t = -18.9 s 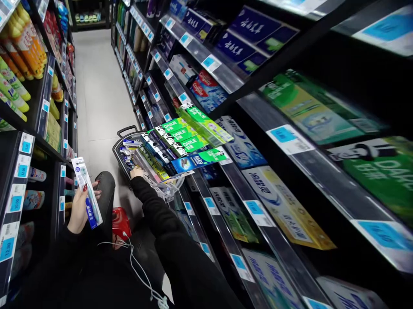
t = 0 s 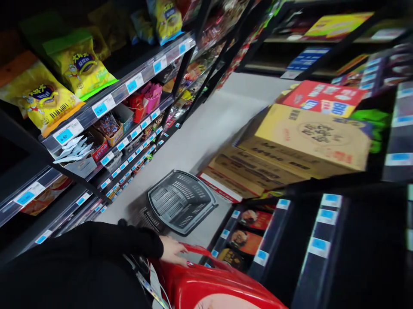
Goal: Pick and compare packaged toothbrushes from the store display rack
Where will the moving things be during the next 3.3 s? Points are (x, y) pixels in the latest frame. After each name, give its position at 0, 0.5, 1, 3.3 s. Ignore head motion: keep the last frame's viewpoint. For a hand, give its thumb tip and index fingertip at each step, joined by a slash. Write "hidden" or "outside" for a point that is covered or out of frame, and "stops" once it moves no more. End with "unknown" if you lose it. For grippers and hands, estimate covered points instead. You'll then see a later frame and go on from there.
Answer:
red gift box with handle: (216, 290) (251, 301) (223, 230) (244, 110)
left hand: (191, 268)/(189, 254) (188, 217)/(192, 228) (163, 178)/(166, 186) unknown

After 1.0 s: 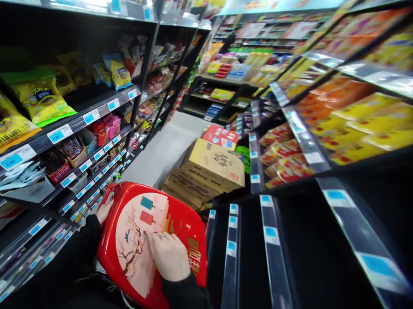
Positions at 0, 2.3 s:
red gift box with handle: (154, 242) (179, 143)
right hand: (148, 229)/(153, 241) (182, 137)/(183, 142)

